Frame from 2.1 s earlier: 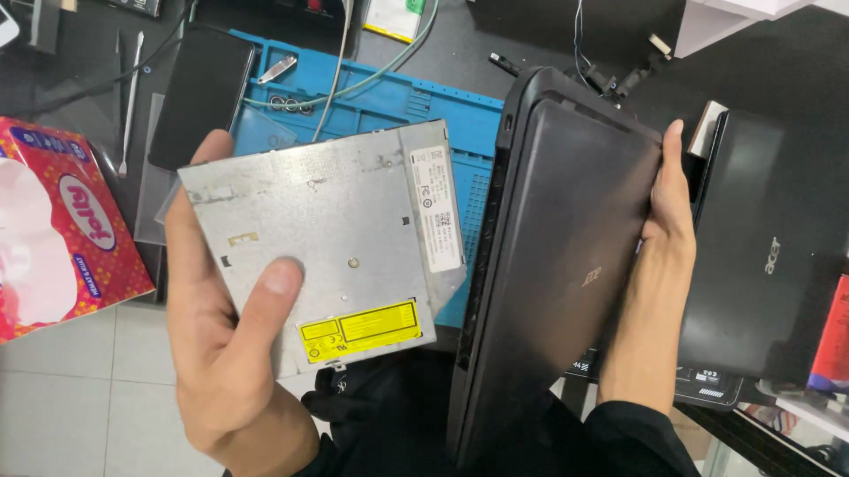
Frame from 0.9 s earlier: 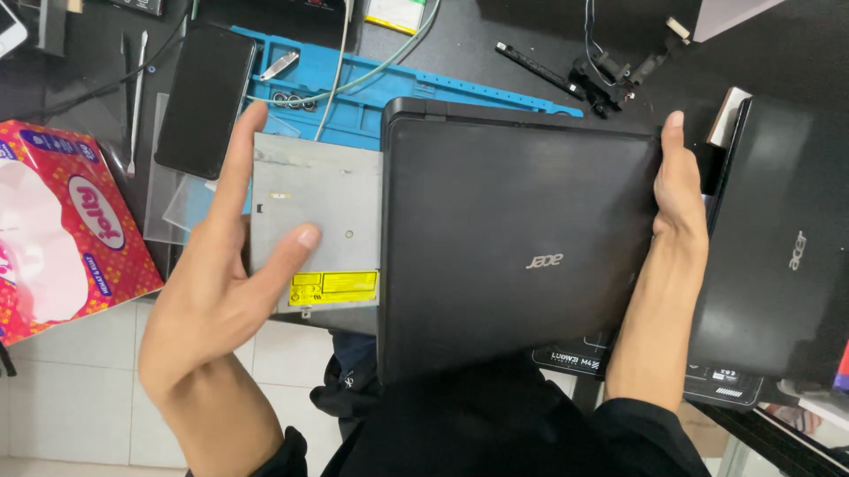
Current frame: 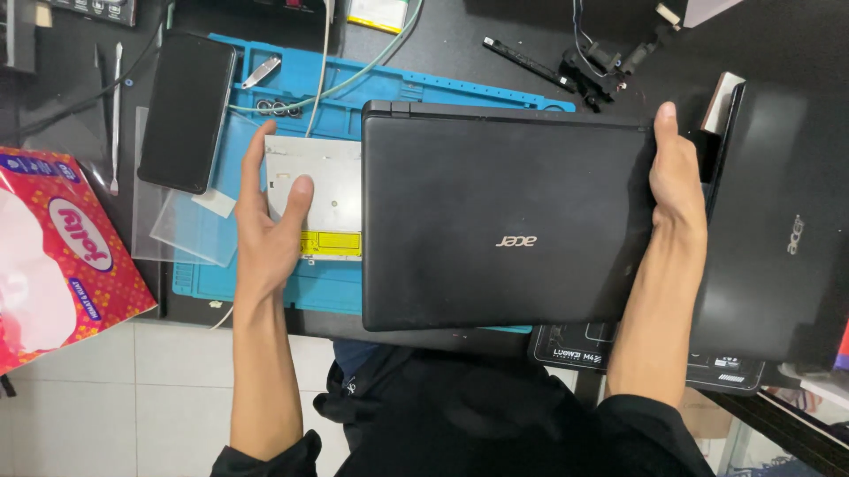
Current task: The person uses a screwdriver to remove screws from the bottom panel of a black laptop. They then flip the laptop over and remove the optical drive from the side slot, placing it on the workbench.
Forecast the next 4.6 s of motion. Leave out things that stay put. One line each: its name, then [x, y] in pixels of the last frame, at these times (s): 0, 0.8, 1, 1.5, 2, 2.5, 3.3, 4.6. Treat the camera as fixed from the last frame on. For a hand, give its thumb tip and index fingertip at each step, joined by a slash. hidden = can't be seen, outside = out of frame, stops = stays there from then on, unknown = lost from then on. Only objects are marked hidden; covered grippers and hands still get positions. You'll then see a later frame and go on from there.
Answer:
silver optical drive with yellow label: [325, 197] [365, 187] [364, 186] [366, 185] [358, 187] [353, 185] [363, 185] [349, 187]
black Acer laptop: [508, 219] [528, 223] stops
left hand: [308, 174]/[271, 123] [354, 168]/[320, 147] [348, 169]/[314, 154] [338, 180]/[314, 173] [324, 173]/[312, 179] [319, 170]/[307, 176] [326, 202]/[311, 176] [306, 196]/[297, 191]
right hand: [670, 110]/[643, 135] [679, 123]/[672, 157] [679, 126]/[679, 144] [659, 135]/[675, 122] [653, 135]/[670, 121] [657, 134]/[672, 120] [653, 136]/[670, 121] [657, 129]/[670, 134]

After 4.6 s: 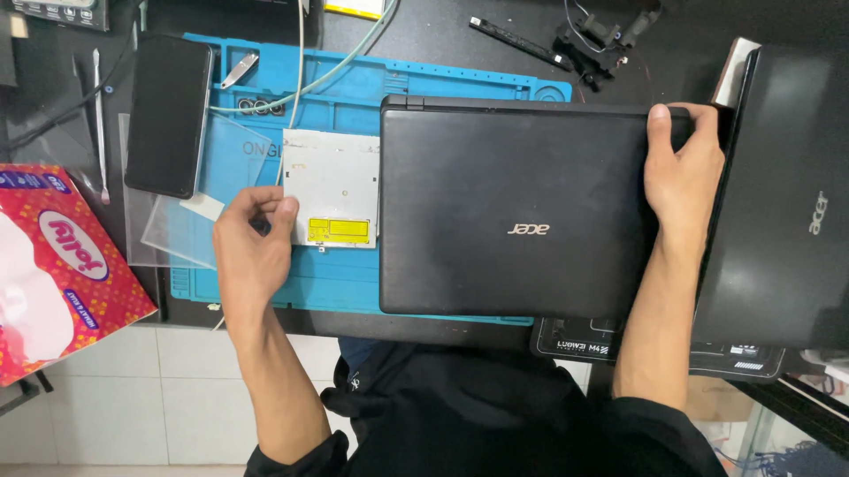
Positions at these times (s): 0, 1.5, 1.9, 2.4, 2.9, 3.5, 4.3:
silver optical drive with yellow label: [336, 188] [417, 231] [398, 234] [384, 245] [388, 258] [365, 258] [345, 229]
left hand: [292, 201]/[283, 196] [350, 242]/[339, 208] [340, 237]/[308, 197] [328, 241]/[334, 224] [346, 262]/[340, 243] [341, 230]/[319, 190] [301, 258]/[330, 261]
right hand: [660, 110]/[675, 114] [476, 240]/[474, 219] [482, 252]/[471, 255] [455, 269]/[459, 277] [453, 254]/[468, 258] [408, 299]/[405, 276] [384, 280]/[367, 283]

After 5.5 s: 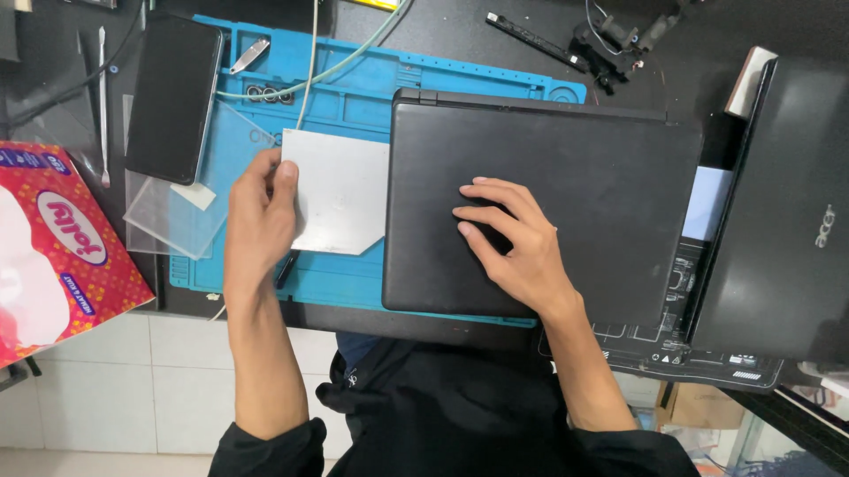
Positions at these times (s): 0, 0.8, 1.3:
silver optical drive with yellow label: [337, 191] [345, 195] [272, 168]
left hand: [286, 161]/[295, 152] [304, 172]/[302, 174] [219, 162]/[229, 167]

